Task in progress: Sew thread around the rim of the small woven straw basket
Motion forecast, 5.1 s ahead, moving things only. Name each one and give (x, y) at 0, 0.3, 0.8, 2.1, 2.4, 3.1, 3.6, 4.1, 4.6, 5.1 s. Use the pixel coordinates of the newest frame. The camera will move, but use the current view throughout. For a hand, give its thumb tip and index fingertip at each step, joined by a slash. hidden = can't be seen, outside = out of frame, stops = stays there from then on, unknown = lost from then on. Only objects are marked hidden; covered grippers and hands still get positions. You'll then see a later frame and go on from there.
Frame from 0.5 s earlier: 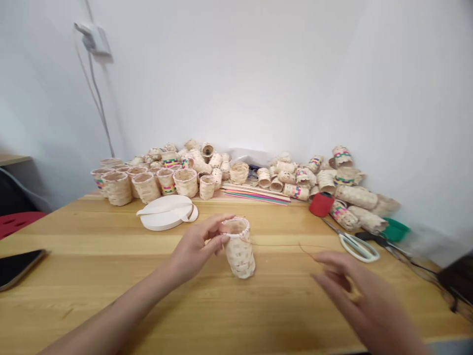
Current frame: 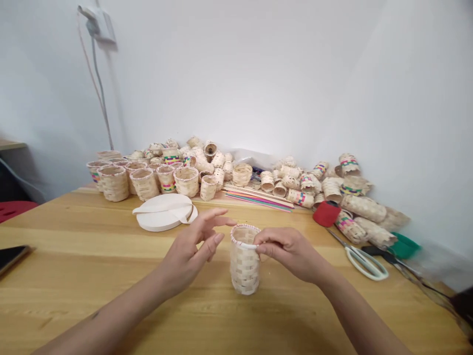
small woven straw basket: (245, 259) (229, 250) (229, 243) (278, 213) (278, 215) (275, 216) (274, 216) (270, 219) stops
left hand: (222, 236)/(229, 212) (229, 244)/(226, 208) (236, 246)/(232, 213) (226, 249)/(233, 258) (225, 250)/(232, 261) (225, 246)/(234, 261) (227, 252)/(232, 265) (229, 256)/(233, 265) (232, 257)/(233, 266) (230, 254)/(231, 265)
right hand: (255, 246)/(254, 255) (249, 243)/(246, 251) (254, 226)/(248, 214) (293, 206)/(289, 223) (293, 207)/(287, 223) (286, 209)/(285, 224) (286, 209)/(284, 225) (282, 213)/(284, 227) stops

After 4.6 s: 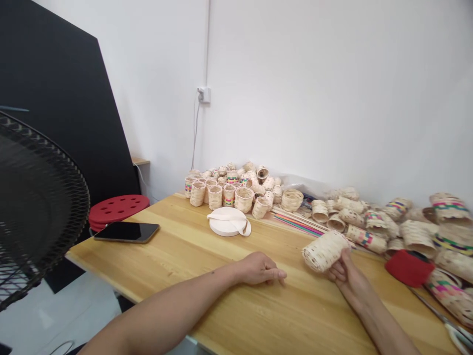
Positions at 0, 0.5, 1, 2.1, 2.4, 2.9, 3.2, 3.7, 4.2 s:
small woven straw basket: (325, 251) (322, 251) (303, 258) (286, 269) (287, 267) (297, 253) (292, 249) (289, 247) (289, 247)
red thread with needle: hidden hidden (370, 295) (329, 261) (327, 253) (328, 257) (326, 255) (362, 266) (366, 265)
left hand: (288, 275)/(284, 286) (287, 270)/(283, 284) (284, 254)/(283, 241) (285, 256)/(286, 245) (293, 272)/(290, 245) (280, 245)/(287, 243) (282, 249)/(281, 239) (282, 258)/(279, 237) (281, 258)/(280, 236)
right hand: (342, 249)/(342, 266) (338, 249)/(340, 266) (320, 250)/(316, 262) (350, 243)/(341, 239) (310, 260)/(305, 261) (328, 251)/(323, 253) (322, 250)/(315, 247) (317, 253)/(311, 257) (318, 254)/(313, 248)

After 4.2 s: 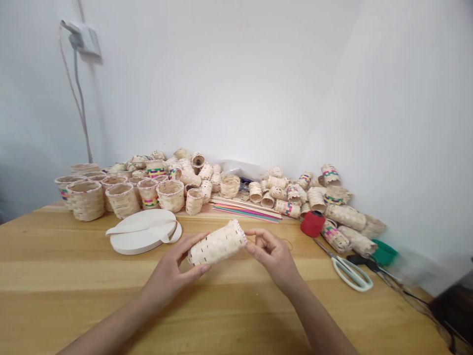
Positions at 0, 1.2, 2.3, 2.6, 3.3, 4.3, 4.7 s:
small woven straw basket: (217, 246) (224, 245) (218, 246) (222, 243) (220, 239) (225, 253) (231, 248)
red thread with needle: (285, 242) (288, 241) (278, 236) (279, 236) (257, 248) (263, 236) (275, 229)
left hand: (208, 263)/(209, 234) (206, 266)/(214, 239) (207, 264)/(209, 232) (206, 267)/(208, 231) (209, 262)/(207, 229) (204, 259)/(209, 242) (198, 247)/(208, 238)
right hand: (245, 246)/(242, 238) (248, 242)/(246, 245) (243, 248)/(241, 252) (246, 241)/(246, 247) (255, 232)/(252, 232) (247, 240)/(249, 250) (253, 237)/(256, 250)

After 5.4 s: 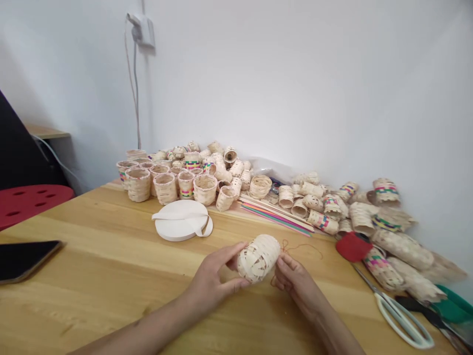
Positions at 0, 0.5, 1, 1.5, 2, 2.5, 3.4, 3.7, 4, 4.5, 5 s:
small woven straw basket: (259, 258) (264, 256) (253, 275) (251, 292) (248, 286) (252, 286) (253, 297) (254, 299) (254, 303) (252, 309) (247, 307)
red thread with needle: (293, 247) (303, 245) (293, 253) (273, 260) (286, 250) (274, 268) (272, 285) (272, 293) (270, 298) (265, 307) (258, 299)
left hand: (249, 283)/(247, 243) (239, 268)/(245, 243) (251, 306)/(256, 252) (244, 274)/(245, 236) (246, 279)/(253, 278) (249, 276)/(251, 282) (250, 302)/(258, 310) (252, 312)/(259, 320) (252, 309)/(258, 320) (256, 311)/(258, 324) (254, 304)/(254, 314)
right hand: (276, 257)/(272, 262) (290, 253)/(285, 264) (263, 283)/(263, 289) (274, 259)/(265, 253) (255, 278)/(256, 286) (284, 256)/(271, 239) (276, 286)/(264, 291) (280, 303)/(269, 307) (278, 296)/(264, 311) (273, 298)/(262, 315) (260, 293)/(258, 312)

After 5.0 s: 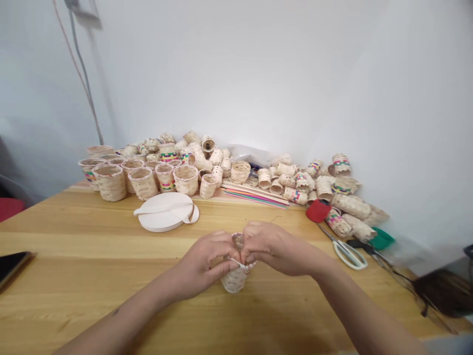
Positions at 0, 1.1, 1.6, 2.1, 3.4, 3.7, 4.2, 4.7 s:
small woven straw basket: (236, 265) (221, 225) (199, 207) (213, 217) (211, 218) (213, 216) (215, 218) (216, 219)
red thread with needle: (244, 257) (248, 231) hidden hidden (220, 229) (220, 234) (219, 234) (219, 240)
left hand: (240, 261)/(242, 270) (222, 230)/(224, 234) (201, 213)/(204, 214) (210, 221)/(219, 210) (210, 220)/(216, 219) (209, 220)/(215, 219) (211, 221)/(214, 209) (209, 219)/(216, 217)
right hand: (245, 253)/(245, 267) (215, 279)/(207, 280) unknown

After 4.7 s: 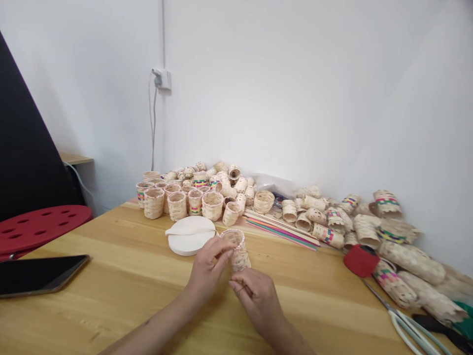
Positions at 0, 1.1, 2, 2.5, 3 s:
small woven straw basket: (236, 251) (234, 256) (239, 278) stops
red thread with needle: (238, 276) (244, 304) (260, 280) (259, 282) (256, 280)
left hand: (231, 251)/(237, 249) (228, 248)/(228, 244) (242, 269)/(244, 275) (242, 271)/(248, 275) (246, 275)/(248, 283)
right hand: (233, 280)/(231, 290) (251, 291)/(245, 301) (264, 260)/(255, 263) (264, 261)/(251, 267) (262, 265)/(252, 277)

